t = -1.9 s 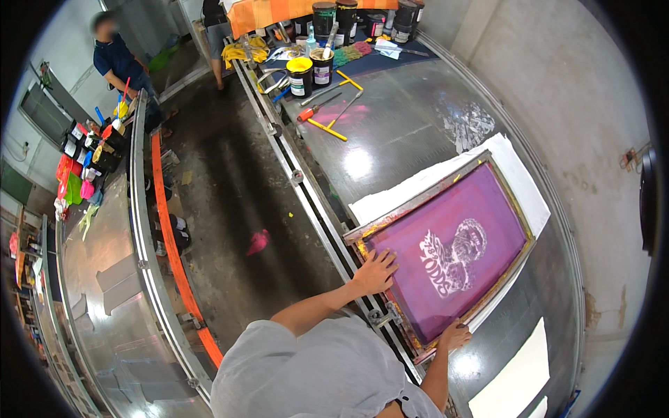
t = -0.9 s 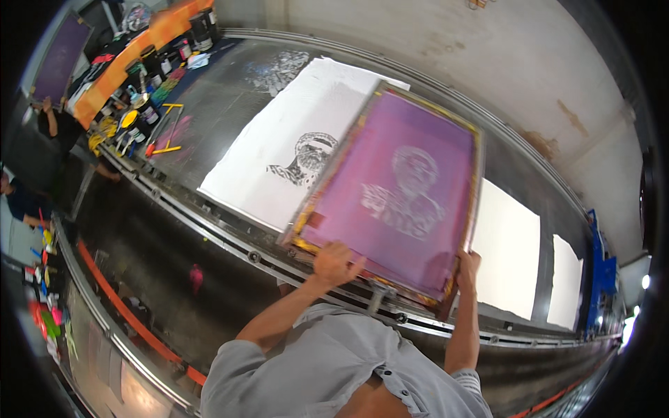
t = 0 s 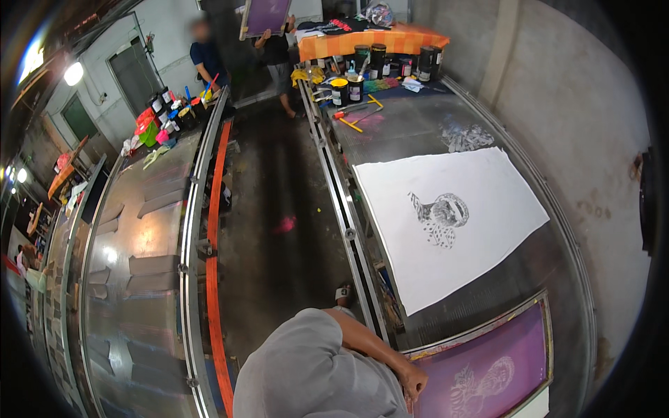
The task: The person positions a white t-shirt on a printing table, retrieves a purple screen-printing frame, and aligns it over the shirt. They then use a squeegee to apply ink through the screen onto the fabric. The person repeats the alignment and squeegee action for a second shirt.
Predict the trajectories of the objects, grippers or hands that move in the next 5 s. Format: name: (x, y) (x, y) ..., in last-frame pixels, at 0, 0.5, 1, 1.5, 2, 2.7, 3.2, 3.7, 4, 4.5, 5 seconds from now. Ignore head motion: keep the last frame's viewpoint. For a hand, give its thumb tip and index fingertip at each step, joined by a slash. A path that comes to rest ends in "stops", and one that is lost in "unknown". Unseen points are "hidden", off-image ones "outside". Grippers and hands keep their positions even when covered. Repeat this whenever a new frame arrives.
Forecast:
left hand: (414, 401)/(410, 396) (428, 384)/(427, 380) (414, 358)/(408, 361) (389, 283)/(387, 276) (269, 259)/(270, 259) (270, 251)/(271, 254) (253, 225)/(253, 231) (265, 152)/(265, 155) (263, 143)/(263, 146) (244, 146)/(245, 150) (251, 121)/(251, 124)
right hand: (487, 386)/(478, 389) (487, 381)/(484, 385) (486, 386)/(488, 389) (456, 398)/(465, 400) (273, 294)/(277, 286) (275, 215)/(275, 211) (281, 161)/(282, 161) (278, 139)/(280, 140) (275, 126)/(277, 128) (261, 98)/(262, 100) (285, 97)/(287, 100)

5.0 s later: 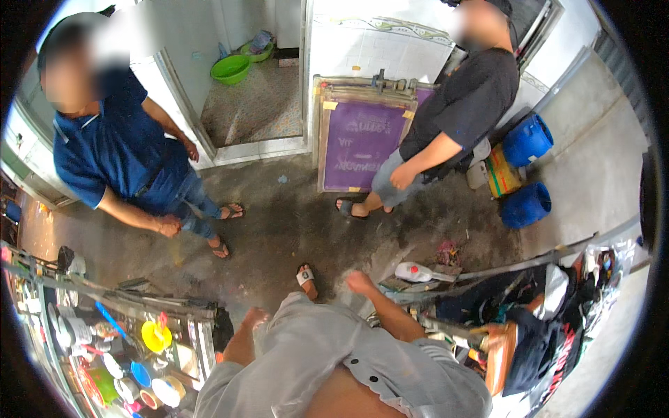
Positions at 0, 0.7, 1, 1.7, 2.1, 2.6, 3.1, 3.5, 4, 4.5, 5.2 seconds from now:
purple screen frame with 'Against All Odds' design: hidden hidden (354, 88) (357, 94) (360, 111) (296, 125) (260, 129) (259, 123) (271, 147) (273, 216) (275, 371)
left hand: (268, 313)/(267, 313) (313, 174)/(312, 177) (321, 108)/(319, 110) (335, 103)/(337, 91) (330, 115)/(333, 114) (255, 131)/(258, 128) (220, 133)/(227, 132) (239, 128)/(249, 128) (249, 141)/(257, 145) (261, 179)/(272, 193) (290, 275)/(308, 296)
right hand: (346, 281)/(347, 283) (368, 239)/(366, 238) (386, 214)/(385, 216) (291, 219)/(289, 218) (272, 241)/(273, 242) (309, 259)/(306, 258) (284, 231)/(285, 231) (261, 213)/(261, 215) (275, 208)/(271, 207) (293, 258)/(288, 254) (262, 370)/(265, 379)

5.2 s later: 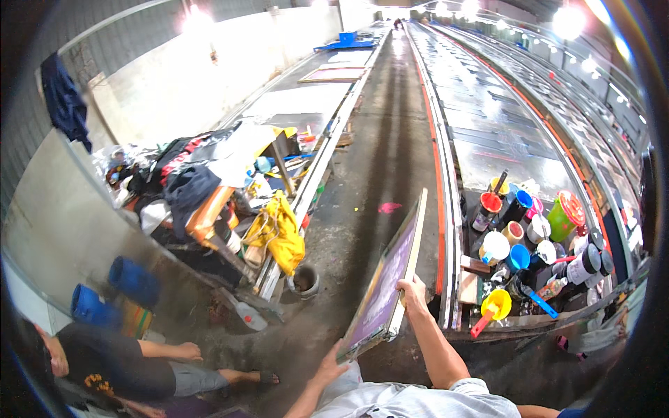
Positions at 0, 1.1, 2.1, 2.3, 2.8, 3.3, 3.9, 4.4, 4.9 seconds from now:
purple screen frame with 'Against All Odds' design: (387, 282) (405, 90) (388, 72) (367, 68) (318, 92) (313, 107) (315, 109) (316, 106) (314, 111)
left hand: (350, 365)/(340, 342) (364, 143)/(370, 151) (361, 97)/(361, 103) (349, 94)/(350, 97) (327, 106)/(327, 110) (334, 118)/(331, 122) (334, 121)/(330, 125) (322, 108)/(314, 113) (324, 113)/(313, 117)
right hand: (399, 284)/(400, 275) (452, 107)/(452, 98) (429, 90)/(431, 94) (405, 76)/(407, 78) (347, 80)/(347, 79) (341, 94)/(341, 92) (341, 96)/(340, 94) (336, 92)/(331, 90) (332, 99)/(326, 100)

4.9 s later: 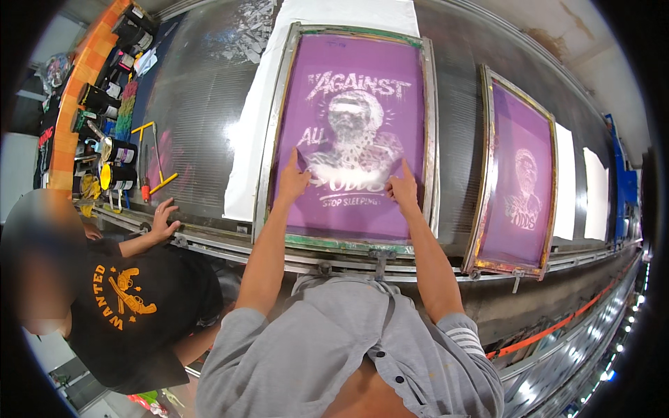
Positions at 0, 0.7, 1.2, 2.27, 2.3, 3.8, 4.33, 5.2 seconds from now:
left hand: (308, 173)/(292, 147) (312, 172)/(296, 151) (332, 215)/(321, 193) (333, 208)/(323, 192) (332, 208)/(323, 192) (330, 211)/(321, 194) (277, 191)/(255, 180) (270, 188)/(256, 177)
right hand: (393, 181)/(404, 159) (388, 177)/(400, 158) (333, 205)/(336, 177) (359, 189)/(365, 166) (365, 185)/(373, 163) (386, 192)/(394, 174) (421, 183)/(440, 173) (424, 187)/(438, 182)

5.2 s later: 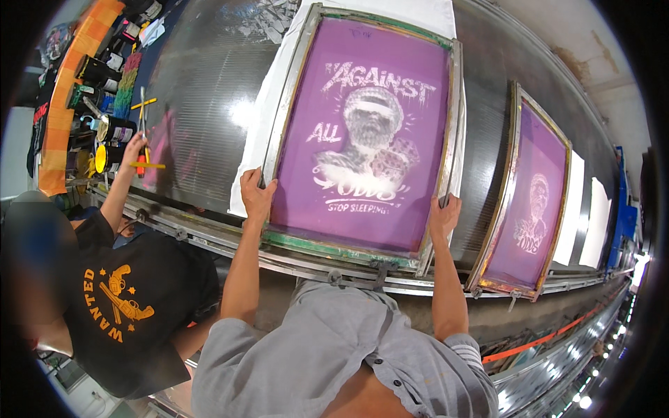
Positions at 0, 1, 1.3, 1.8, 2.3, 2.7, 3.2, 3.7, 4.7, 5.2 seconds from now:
left hand: (274, 182)/(260, 169) (271, 186)/(258, 172) (272, 186)/(257, 171) (272, 185)/(258, 171) (271, 184)/(258, 169) (263, 177)/(257, 169) (261, 177)/(256, 170) (258, 176)/(253, 170) (367, 236)/(354, 207) (374, 250)/(365, 214)

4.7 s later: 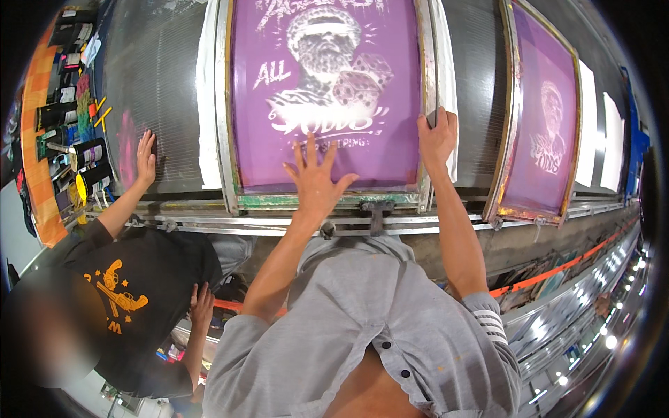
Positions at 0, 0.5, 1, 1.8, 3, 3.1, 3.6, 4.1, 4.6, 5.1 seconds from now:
purple screen frame with 'Against All Odds' design: (325, 71) (327, 73) (325, 69) (327, 71) (328, 70) (327, 70) (327, 66) (327, 71) (333, 70) (339, 74)
left hand: (351, 175)/(329, 145) (364, 190)/(344, 150) (363, 168)/(333, 135) (357, 123)/(333, 88) (390, 90)/(368, 52) (390, 90)/(368, 52) (388, 66)/(362, 32) (388, 70)/(366, 31) (346, 64)/(314, 33) (343, 69)/(313, 39)
right hand: (423, 118)/(440, 108) (421, 118)/(439, 108) (423, 120)/(441, 109) (428, 127)/(444, 117) (431, 143)/(447, 126) (432, 142)/(447, 126) (433, 142)/(447, 127) (433, 145)/(450, 131) (439, 141)/(453, 129) (441, 139)/(455, 128)

